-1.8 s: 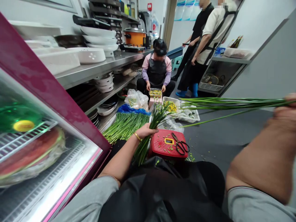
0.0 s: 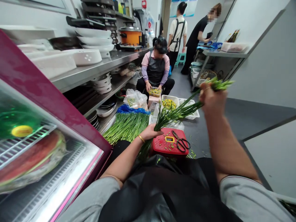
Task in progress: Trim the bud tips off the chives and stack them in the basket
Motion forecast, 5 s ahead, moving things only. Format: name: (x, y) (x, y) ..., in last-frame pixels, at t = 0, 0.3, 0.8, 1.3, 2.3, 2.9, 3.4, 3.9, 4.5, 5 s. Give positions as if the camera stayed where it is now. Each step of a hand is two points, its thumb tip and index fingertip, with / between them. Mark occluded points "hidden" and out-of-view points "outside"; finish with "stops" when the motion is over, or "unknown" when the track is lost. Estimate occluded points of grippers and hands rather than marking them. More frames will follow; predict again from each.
bunch of green chives: (154, 132) (149, 132) (152, 130) (151, 130) (150, 129) (156, 129) (155, 133) (149, 122) (160, 126) (159, 128)
bunch of green chives: (197, 102) (203, 105) (216, 111) (234, 103) (244, 100) (181, 115) (215, 101) (227, 108) (177, 118) (178, 127)
left hand: (165, 134)/(159, 132) (160, 129)/(154, 130) (162, 125)/(155, 128) (160, 123)/(154, 127) (160, 125)/(154, 126) (167, 130)/(162, 130) (165, 137)/(159, 137) (156, 112)/(156, 114) (172, 123)/(169, 123) (170, 123)/(170, 123)

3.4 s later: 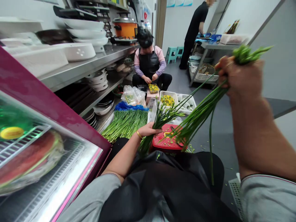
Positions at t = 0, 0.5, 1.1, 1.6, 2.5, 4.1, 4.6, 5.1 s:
bunch of green chives: (154, 129) (148, 118) (159, 123) (158, 125) (153, 125) (151, 126) (156, 129) (150, 128)
bunch of green chives: (215, 96) (227, 102) (176, 114) (177, 123) (200, 109) hidden (187, 120) (238, 98)
left hand: (164, 133)/(158, 133) (154, 108)/(154, 110) (171, 119)/(168, 120) (168, 119)/(169, 120) (165, 118)/(161, 121) (162, 124)/(156, 125) (166, 125)/(160, 127) (161, 122)/(155, 124)
right hand: (222, 58)/(223, 66) (221, 68)/(228, 71) (169, 96)/(170, 98) (169, 100)/(173, 103) (208, 92)/(203, 99) unknown

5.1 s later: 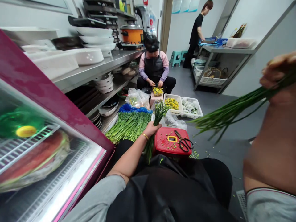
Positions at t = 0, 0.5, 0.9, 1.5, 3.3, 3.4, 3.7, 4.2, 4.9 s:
bunch of green chives: (154, 131) (160, 133) (160, 133) (158, 133) (155, 130) (155, 130) (150, 129) (149, 126) (165, 130)
bunch of green chives: (247, 104) (179, 121) (186, 122) (232, 96) (255, 89) (220, 109) (218, 108) (232, 111) (191, 124)
left hand: (165, 125)/(158, 127) (171, 129)/(165, 131) (171, 130)/(163, 131) (169, 134)/(162, 133) (165, 128)/(159, 129) (166, 127)/(158, 129) (162, 125)/(156, 126) (158, 120)/(152, 122) (175, 131)/(166, 133)
right hand: (187, 91)/(186, 92) (172, 106)/(174, 105) (172, 105)/(175, 105) (268, 61)/(266, 74) (253, 69)/(244, 81) (213, 86)/(211, 92) (239, 74)/(232, 80) (249, 82)/(232, 87) (182, 101)/(185, 104)

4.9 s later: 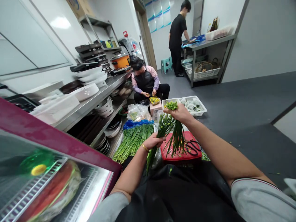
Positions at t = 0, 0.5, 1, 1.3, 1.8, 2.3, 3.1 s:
bunch of green chives: (158, 139) (149, 138) (155, 127) (154, 131) (152, 134) (150, 134) (158, 145)
bunch of green chives: (177, 128) (238, 78) (175, 125) (167, 122) (168, 133) (167, 124) (160, 141)
left hand: (167, 138)/(161, 142) (159, 134)/(154, 136) (160, 121)/(164, 121) (157, 125)/(161, 126) (154, 126)/(160, 128) (153, 128)/(157, 130) (157, 138)/(168, 145)
right hand: (161, 110)/(168, 111) (236, 24)/(240, 41) (155, 108)/(166, 109) (152, 104)/(160, 105) (147, 109)/(154, 109) (153, 105)/(157, 106) (151, 118)/(154, 121)

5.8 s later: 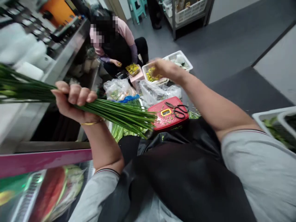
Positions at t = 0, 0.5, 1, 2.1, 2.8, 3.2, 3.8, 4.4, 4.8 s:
bunch of green chives: (74, 99) (57, 105) (140, 135) (149, 134) (150, 135) (148, 134) (149, 134) (152, 136) (154, 137)
black scissors: (177, 110) (176, 110) (175, 110) (174, 128) (176, 131) (175, 131) (176, 132) (175, 134) (174, 133)
left hand: (46, 83)/(69, 95) (2, 79)/(26, 94) (146, 132)/(151, 133) (155, 128)/(162, 131) (156, 130)/(163, 133) (154, 130)/(161, 132) (155, 131)/(161, 134) (158, 135)/(163, 138) (160, 137)/(165, 140)

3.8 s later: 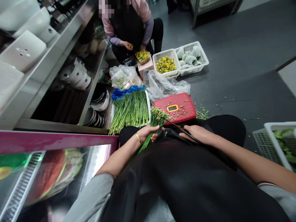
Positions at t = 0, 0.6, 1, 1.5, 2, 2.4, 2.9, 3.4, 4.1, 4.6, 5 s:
bunch of green chives: (153, 128) (156, 130) (157, 131) (155, 132) (156, 133) (157, 132) (157, 133) (158, 134) (157, 135) (140, 134) (148, 129)
black scissors: (183, 129) (181, 132) (180, 131) (182, 132) (181, 131) (182, 132) (182, 132) (183, 129) (184, 124) (174, 109) (175, 108)
left hand: (160, 126)/(165, 130) (163, 131)/(167, 134) (165, 133)/(168, 136) (160, 125)/(161, 135) (165, 136)/(161, 138) (164, 134)/(161, 136) (166, 137)/(162, 139) (167, 138)/(161, 140) (165, 139)/(159, 140) (153, 126)/(151, 126) (158, 127)/(157, 128)
right hand: (179, 134)/(186, 136) (175, 134)/(181, 135) (175, 134)/(180, 134) (177, 135)/(182, 137) (176, 133)/(181, 133) stops

